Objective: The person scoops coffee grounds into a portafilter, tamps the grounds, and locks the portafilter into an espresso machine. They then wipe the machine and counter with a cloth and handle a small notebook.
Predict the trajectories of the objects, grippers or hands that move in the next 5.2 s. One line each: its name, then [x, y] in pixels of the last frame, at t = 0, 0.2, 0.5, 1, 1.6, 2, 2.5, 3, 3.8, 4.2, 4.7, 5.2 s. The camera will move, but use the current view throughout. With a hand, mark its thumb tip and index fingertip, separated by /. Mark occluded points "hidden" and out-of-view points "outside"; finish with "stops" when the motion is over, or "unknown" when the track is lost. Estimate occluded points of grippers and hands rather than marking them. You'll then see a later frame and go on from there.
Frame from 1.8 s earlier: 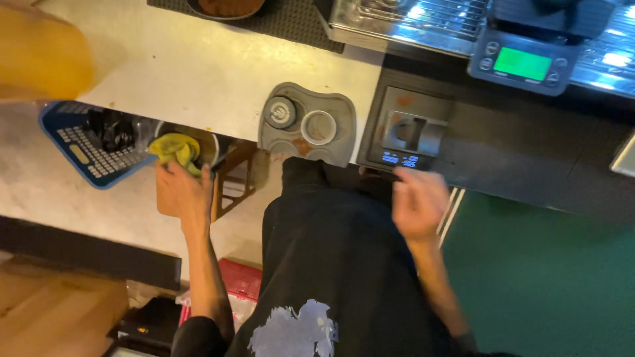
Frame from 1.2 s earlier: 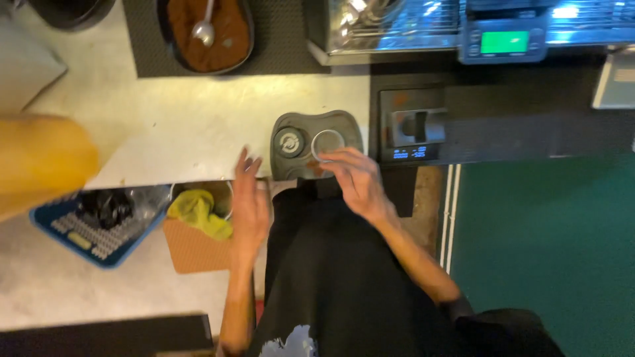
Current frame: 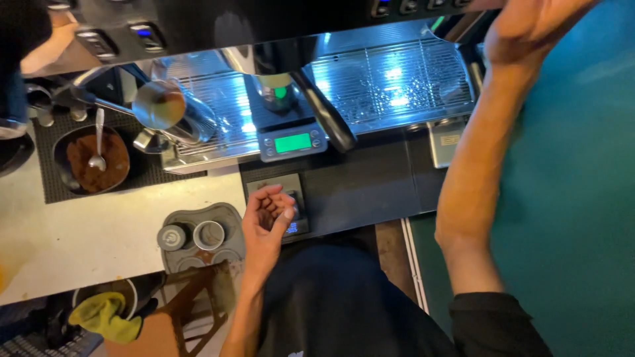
steel portafilter with black handle: [470, 61] [470, 61] [470, 61] [413, 57] [447, 151] [284, 257] [114, 301] [121, 304] [142, 336] [114, 330] [114, 311] [117, 321]
yellow and gray cloth: [104, 317] [104, 317] [104, 317] [104, 317] [104, 317] [94, 309] [121, 331] [97, 350] [86, 323] [98, 311] outside [13, 304]
left hand: [291, 208]/[279, 186] [312, 209]/[305, 192] [313, 220]/[309, 205] [323, 230]/[318, 216] [173, 288]/[147, 288] [133, 309]/[112, 313] [87, 356]/[83, 355] outside/[82, 354] [91, 346]/[83, 319] [102, 327]/[105, 312] outside [34, 264]/[40, 261]

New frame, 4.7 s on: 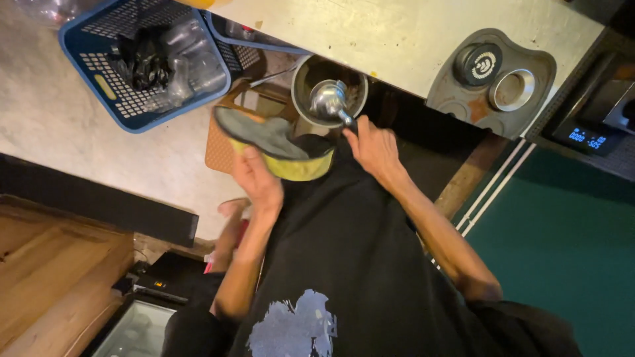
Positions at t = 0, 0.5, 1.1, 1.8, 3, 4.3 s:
steel portafilter with black handle: [337, 108] [336, 122] [400, 128] [398, 133] outside outside
yellow and gray cloth: [275, 149] [280, 31] [290, 109] [336, 102] [452, 122] [452, 122]
small dark portafilter stand: [619, 104] [619, 104] [619, 104] [619, 104] [627, 95] outside
left hand: [256, 151]/[265, 149] outside [267, 107]/[275, 104] [355, 122]/[343, 104] [623, 135]/outside [506, 144]/[514, 128]
right hand: [344, 133]/[362, 133] [349, 147]/[365, 152] [414, 150]/[397, 173] [386, 165]/[388, 166] outside outside

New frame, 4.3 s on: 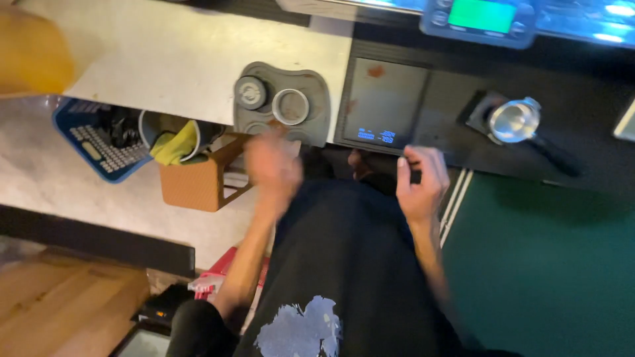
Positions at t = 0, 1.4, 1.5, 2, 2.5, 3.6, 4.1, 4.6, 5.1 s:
yellow and gray cloth: [175, 145] [309, 173] [321, 177] [312, 178] [399, 179] [373, 209] [334, 204] [263, 187] [207, 181]
gray rubber tamping mat: [282, 104] [282, 104] [282, 104] [282, 104] [282, 104] [282, 104] [282, 107] [201, 157] [151, 143]
round black tamper with logo: [250, 92] [250, 92] [250, 92] [250, 92] [255, 86] [391, 39] stops
metal dosing ring: [291, 106] [273, 111] [282, 114] [284, 106] [416, 136] [445, 134] stops
left hand: [283, 152]/[278, 138] [276, 155]/[272, 126] [290, 146]/[272, 114] [305, 125]/[288, 91] [260, 108]/[264, 74] [289, 89]/[279, 79] [280, 124]/[274, 125] [193, 172]/[204, 162] [130, 131]/[137, 141]
right hand: [405, 155]/[408, 149] [312, 162]/[304, 155] [332, 170]/[325, 156] [306, 157]/[309, 150] [425, 142]/[420, 138] [375, 172]/[368, 166] [320, 173]/[322, 158] [235, 152]/[234, 148] [184, 150]/[188, 159]

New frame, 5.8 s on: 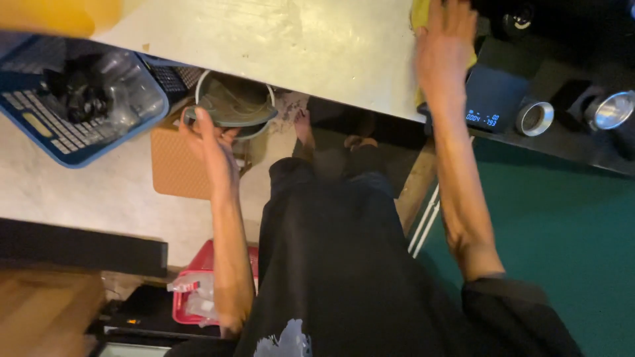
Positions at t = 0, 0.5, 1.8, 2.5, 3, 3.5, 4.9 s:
yellow and gray cloth: [427, 25] [306, 35] [237, 96] [404, 107] [511, 125] [467, 154] [155, 39]
gray rubber tamping mat: [230, 107] [236, 115] [218, 147] [347, 80] [384, 86] [397, 78] [406, 78]
left hand: [199, 114]/[187, 117] [201, 123]/[216, 121] [209, 209]/[222, 216] [323, 154]/[340, 155] [405, 103]/[361, 119] [377, 92]/[372, 94] [59, 6]/outside
right hand: [431, 29]/outside [308, 67]/[297, 32] [248, 120]/[240, 113] [388, 84]/[384, 76] [530, 128]/[528, 132] [471, 157]/[470, 152] [261, 52]/[294, 43]

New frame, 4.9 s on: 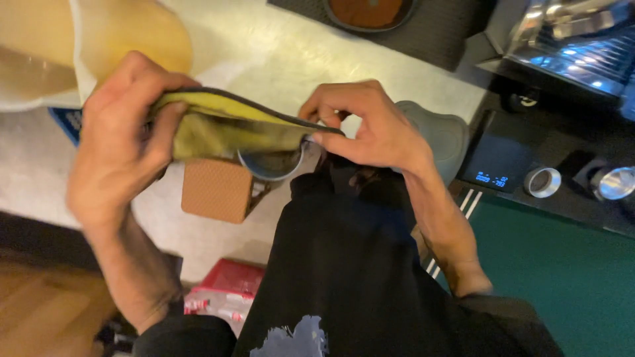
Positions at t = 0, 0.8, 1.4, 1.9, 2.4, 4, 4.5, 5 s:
yellow and gray cloth: [238, 124] [266, 73] [270, 89] stops
round black tamper with logo: [523, 100] [523, 100] [523, 100] [523, 100] [523, 100] [527, 97] [510, 94] [489, 94]
left hand: [181, 106]/[196, 95] [275, 80]/[265, 43] [508, 138]/[522, 104] [494, 135]/[503, 104] [444, 182]/[452, 148] [550, 115]/[506, 98] [530, 107]/[491, 96] [512, 106]/[477, 104]
right hand: [317, 139]/[344, 138] [303, 109]/[309, 69] [562, 203]/[576, 197] [550, 212]/[589, 200] [538, 195]/[555, 193] unknown

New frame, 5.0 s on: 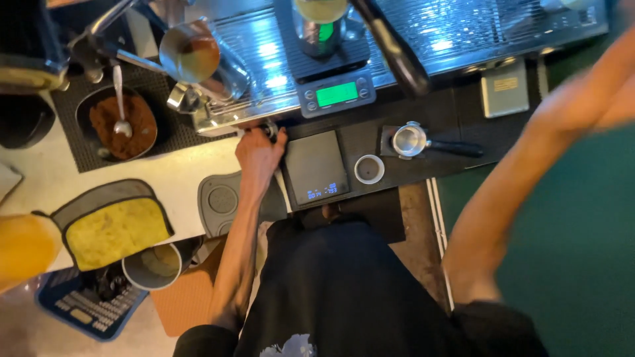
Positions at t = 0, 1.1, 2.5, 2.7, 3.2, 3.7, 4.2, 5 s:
steel portafilter with black handle: [423, 143] [423, 143] [416, 136] [420, 145] [326, 157] [322, 159] [329, 159] [329, 159]
round black tamper with logo: [268, 130] [224, 202] [220, 198] stops
metal dosing ring: [369, 169] [319, 194] [253, 187] [253, 187] [253, 187] [253, 187] [260, 183] [312, 160]
small dark portafilter stand: [389, 140] [389, 140] [389, 138] [393, 147] [301, 164] stops
left hand: [285, 130]/[265, 142] [243, 209]/[214, 203] [387, 160]/[391, 119] [392, 166]/[391, 135] [318, 181]/[299, 149] [298, 195]/[271, 150] [276, 194]/[255, 165] [310, 195]/[301, 192]
right hand: [586, 87]/[573, 70] [311, 211]/[313, 183] [426, 161]/[432, 128] [424, 165]/[423, 133] [339, 177]/[333, 134] [328, 181]/[315, 124] [352, 175]/[362, 141] [386, 177]/[390, 186]

